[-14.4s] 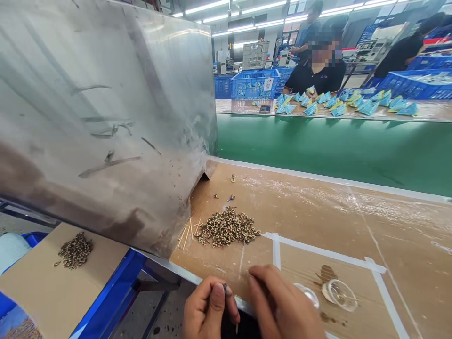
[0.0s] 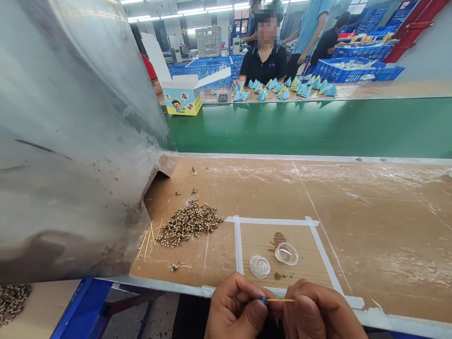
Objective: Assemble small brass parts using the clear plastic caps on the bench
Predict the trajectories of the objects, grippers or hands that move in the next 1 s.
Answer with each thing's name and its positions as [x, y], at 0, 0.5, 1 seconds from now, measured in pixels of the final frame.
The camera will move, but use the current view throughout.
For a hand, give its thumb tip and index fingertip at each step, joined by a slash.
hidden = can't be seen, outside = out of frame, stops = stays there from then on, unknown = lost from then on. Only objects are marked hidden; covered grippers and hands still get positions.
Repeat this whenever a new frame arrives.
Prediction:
wooden toothpick: hidden [286, 254] [287, 264]
small blue-tipped metal part: [263, 300] [242, 301] [131, 310]
small brass part: [174, 267] [174, 267] [166, 279]
left hand: [264, 305]/[262, 304] [242, 307]/[242, 302] [131, 310]/[134, 311]

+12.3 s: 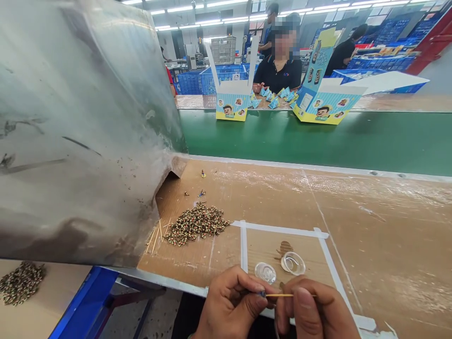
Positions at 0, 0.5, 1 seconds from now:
small blue-tipped metal part: [262, 294] [249, 293] [193, 284]
left hand: [267, 298]/[260, 298] [253, 296]/[252, 295] [192, 285]/[201, 285]

